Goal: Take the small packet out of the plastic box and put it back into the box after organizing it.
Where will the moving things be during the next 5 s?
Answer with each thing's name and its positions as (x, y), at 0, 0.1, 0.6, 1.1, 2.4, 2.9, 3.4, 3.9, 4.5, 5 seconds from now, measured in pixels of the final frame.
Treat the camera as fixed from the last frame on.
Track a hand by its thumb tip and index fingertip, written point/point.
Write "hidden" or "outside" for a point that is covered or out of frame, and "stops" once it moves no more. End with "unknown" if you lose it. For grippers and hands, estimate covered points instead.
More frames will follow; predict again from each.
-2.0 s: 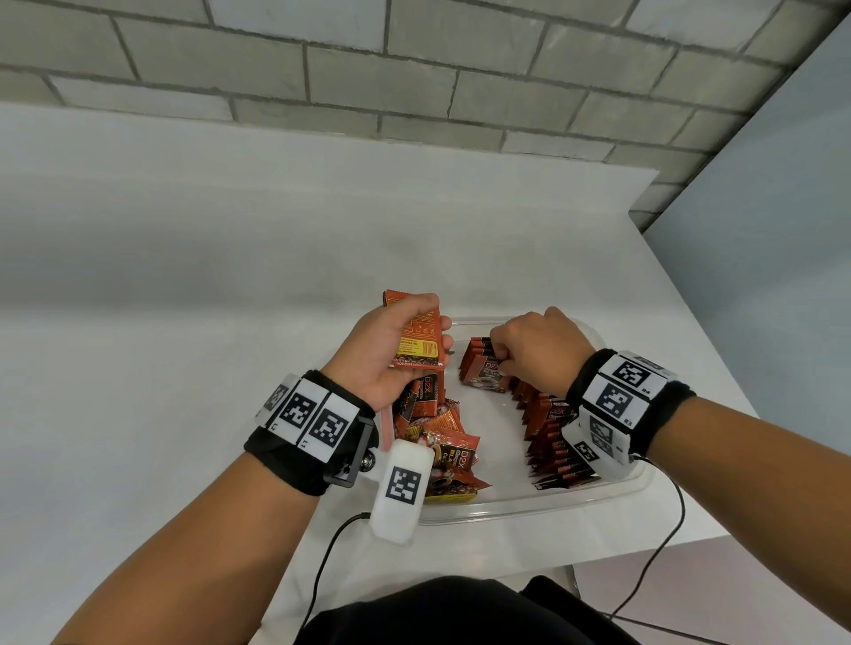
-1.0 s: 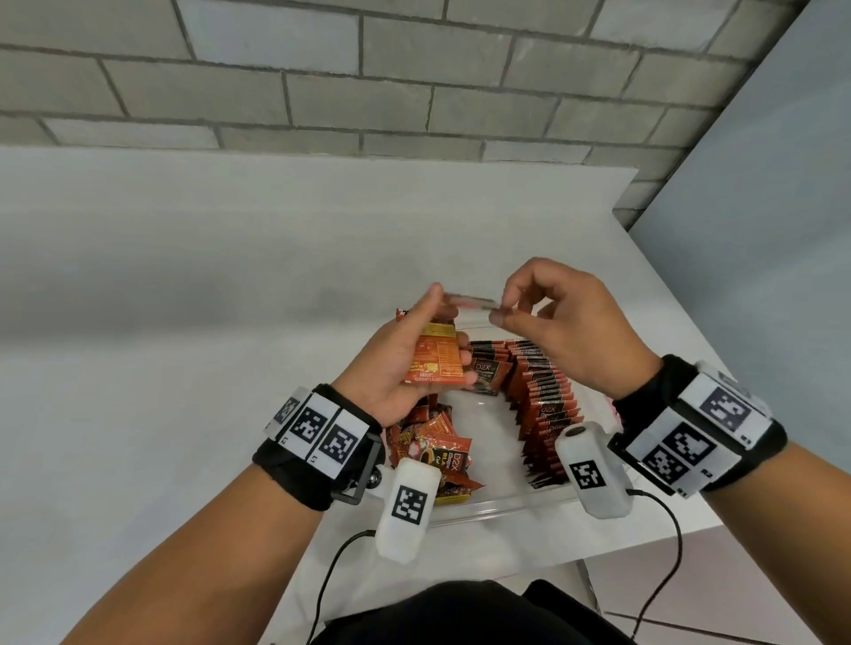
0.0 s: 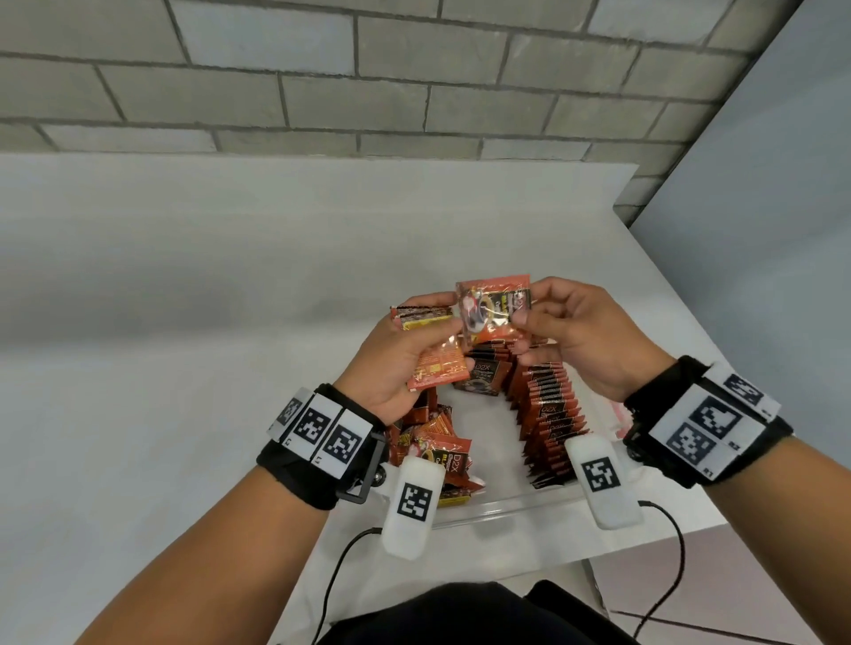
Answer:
orange coffee packet: (495, 309) (504, 308) (482, 375) (479, 377) hidden hidden hidden hidden hidden hidden
orange coffee packet: (432, 348) (421, 348) (411, 351) (407, 349) (464, 359) (479, 327) (489, 353) (476, 375) stops
orange coffee packet: hidden hidden hidden hidden hidden (425, 330) (420, 340) (405, 339) (395, 337) (393, 336)
left hand: (463, 326)/(463, 300) (442, 309)/(447, 295) (426, 307)/(436, 297) (423, 307)/(433, 298) (474, 331)/(476, 316) (465, 329)/(476, 307) (441, 307)/(442, 300) (423, 301)/(429, 298) (413, 298)/(421, 294) (411, 296)/(421, 292)
right hand: (512, 320)/(513, 311) (523, 312)/(524, 309) (500, 370)/(491, 363) (499, 368)/(492, 372) (480, 340)/(473, 307) (489, 366)/(489, 350) (499, 347)/(497, 333) (491, 384)/(492, 375) (498, 394)/(510, 380) (503, 375)/(508, 372)

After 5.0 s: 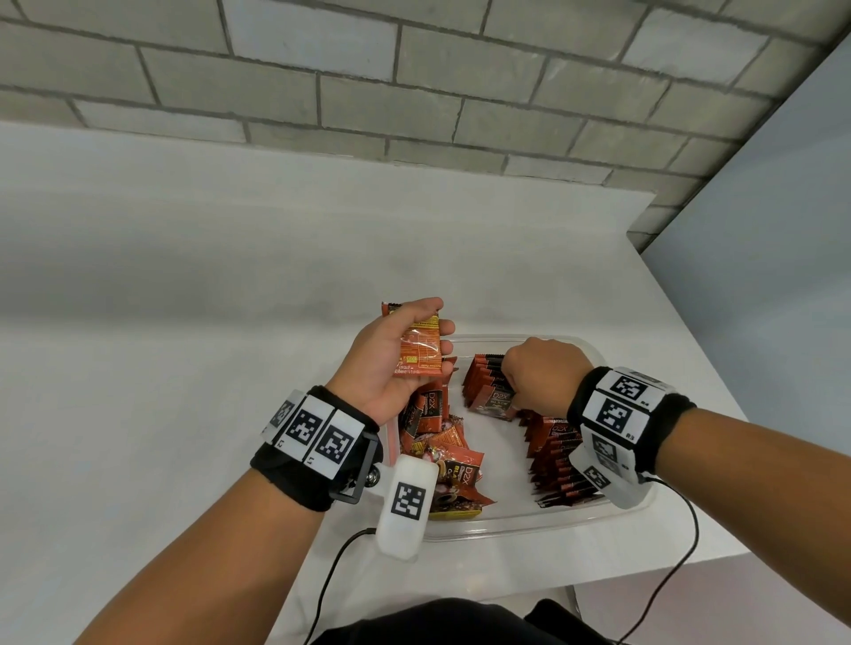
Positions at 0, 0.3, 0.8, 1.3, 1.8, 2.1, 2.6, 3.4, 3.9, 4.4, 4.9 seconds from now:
orange coffee packet: (419, 343) (417, 343) (421, 346) (439, 348) (525, 343) (508, 357) (526, 385) (506, 400) (503, 401) (499, 398) (496, 395)
left hand: (442, 305)/(448, 302) (441, 308)/(449, 303) (443, 310)/(452, 306) (448, 334)/(459, 325) (484, 320)/(503, 345) (495, 343)/(502, 327) (515, 320)/(506, 342) (504, 340)/(488, 360) (504, 344)/(483, 363) (497, 338)/(474, 358) (498, 345)/(474, 362)
right hand: (516, 391)/(522, 388) (521, 379)/(529, 382) (511, 392)/(519, 375) (505, 348)/(508, 348) (543, 346)/(559, 348) (520, 401)/(519, 382) (540, 379)/(543, 369) (515, 409)/(524, 383) (507, 397)/(518, 370) (510, 429)/(530, 437) (509, 426)/(525, 428)

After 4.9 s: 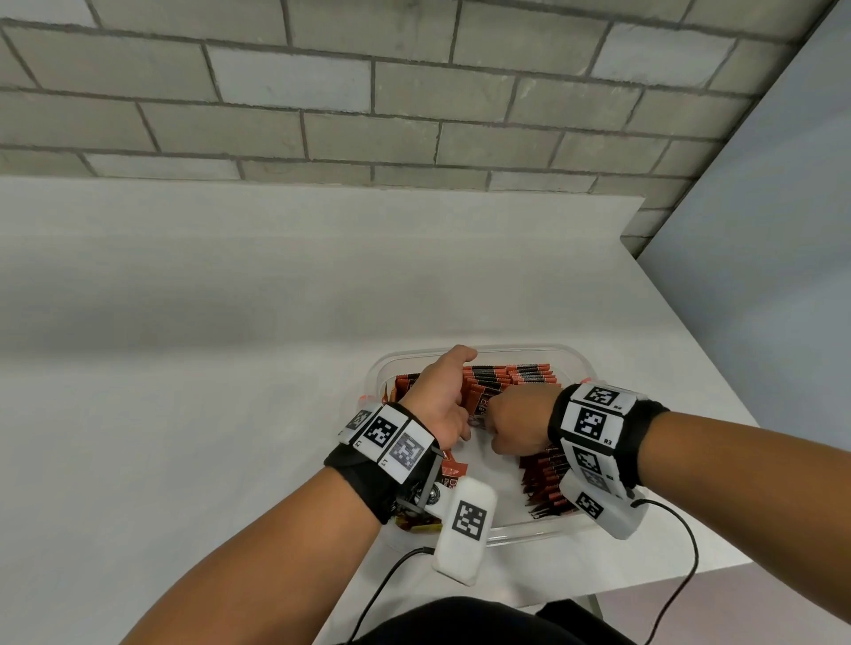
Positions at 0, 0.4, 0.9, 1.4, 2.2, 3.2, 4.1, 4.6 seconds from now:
bunch of orange coffee packets: (438, 470) (438, 470) (438, 470) (438, 470) (419, 485) (427, 452) (516, 402) (508, 373)
left hand: (480, 356)/(462, 375) (482, 360)/(476, 382) (485, 354)/(475, 370) (365, 330)/(380, 328) (381, 396)/(382, 354) (384, 388)/(379, 354) (536, 396)/(538, 384) (514, 358)/(524, 356)
right hand: (496, 437)/(512, 437) (501, 431)/(519, 436) (496, 429)/(519, 439) (444, 447)/(447, 433) (427, 508)/(409, 459) (427, 474)/(420, 451) (516, 407)/(514, 362) (528, 385)/(546, 341)

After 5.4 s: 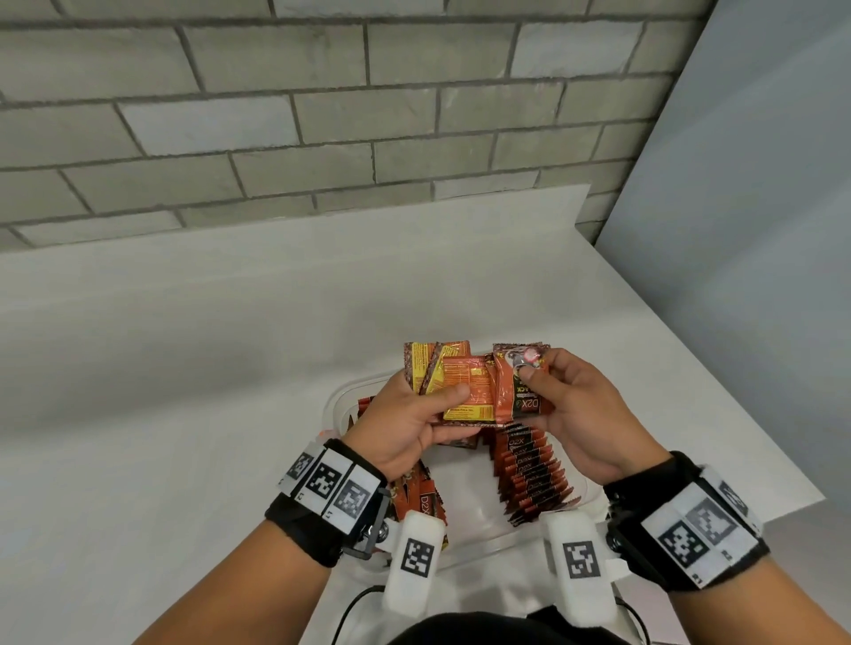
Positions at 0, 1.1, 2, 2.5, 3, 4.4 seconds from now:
bunch of orange coffee packets: (473, 383) (486, 393) (493, 389) (455, 392) (463, 412) (441, 389)
left hand: (469, 393)/(473, 367) (475, 393)/(483, 389) (466, 386)/(479, 390) (480, 362)/(495, 338) (483, 377)/(491, 386) (467, 359)/(479, 351)
right hand: (520, 367)/(512, 362) (526, 366)/(522, 353) (509, 370)/(506, 357) (468, 370)/(475, 369) (443, 482)/(430, 329) (484, 367)/(489, 349)

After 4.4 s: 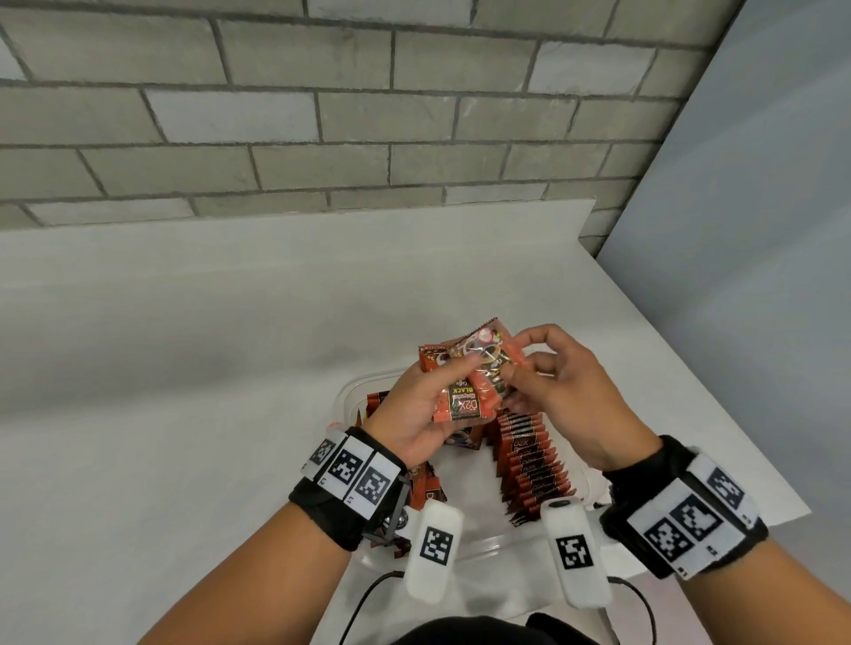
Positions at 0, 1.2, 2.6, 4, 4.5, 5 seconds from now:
bunch of orange coffee packets: (455, 386) (350, 351) (402, 367) (372, 354) stops
orange coffee packet: (489, 352) (453, 428) (448, 432) hidden hidden hidden
orange coffee packet: (461, 396) (353, 356) (410, 368) (455, 434) stops
left hand: (484, 357)/(494, 351) (359, 320)/(365, 324) (427, 353)/(430, 332) (384, 319)/(397, 315) stops
right hand: (500, 366)/(505, 349) (489, 414)/(484, 421) (436, 356)/(446, 343) (467, 429)/(472, 425) (473, 427)/(481, 425) (468, 428)/(476, 418)

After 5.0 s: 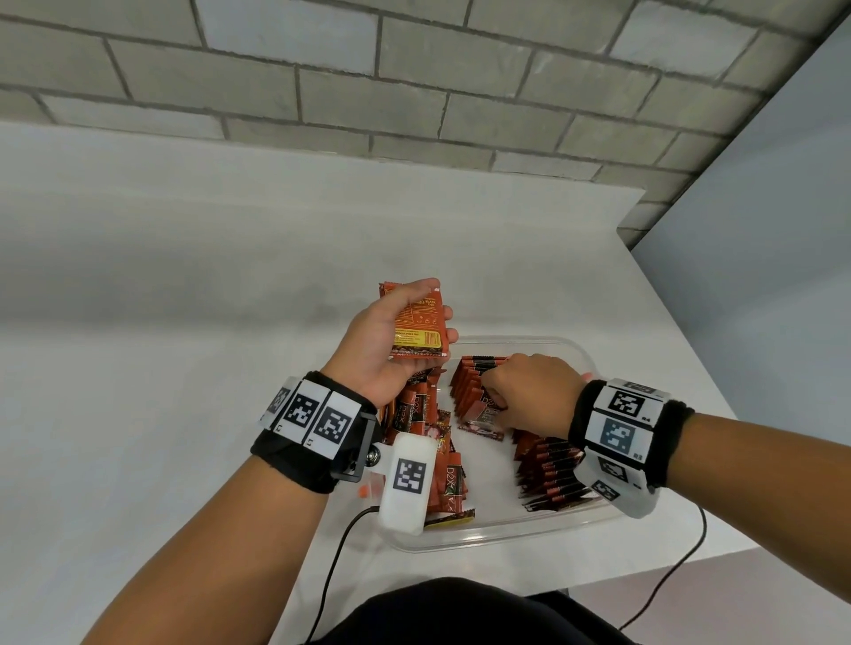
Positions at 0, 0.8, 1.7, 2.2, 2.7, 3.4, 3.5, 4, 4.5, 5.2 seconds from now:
bunch of orange coffee packets: (415, 321) (463, 347) (457, 341) (459, 342) (428, 332) (432, 334) (431, 335) (430, 333) (430, 333) (449, 338)
orange coffee packet: (419, 323) (480, 350) (498, 336) (512, 330) (510, 354) (486, 425) (482, 428) (481, 419) (480, 418) (488, 420)
left hand: (436, 286)/(444, 284) (492, 336)/(495, 310) (494, 339)/(501, 300) (497, 338)/(504, 303) (450, 292)/(453, 286) (450, 301)/(457, 291) (449, 302)/(457, 290) (449, 300)/(457, 290) (447, 299)/(456, 290) (454, 316)/(471, 301)
right hand: (496, 409)/(506, 400) (500, 332)/(499, 302) (506, 353)/(523, 331) (509, 345)/(510, 330) (526, 354)/(536, 355) (497, 427)/(505, 417) (502, 428)/(509, 420) (509, 405)/(510, 408) (504, 404)/(505, 402) (490, 371)/(500, 369)

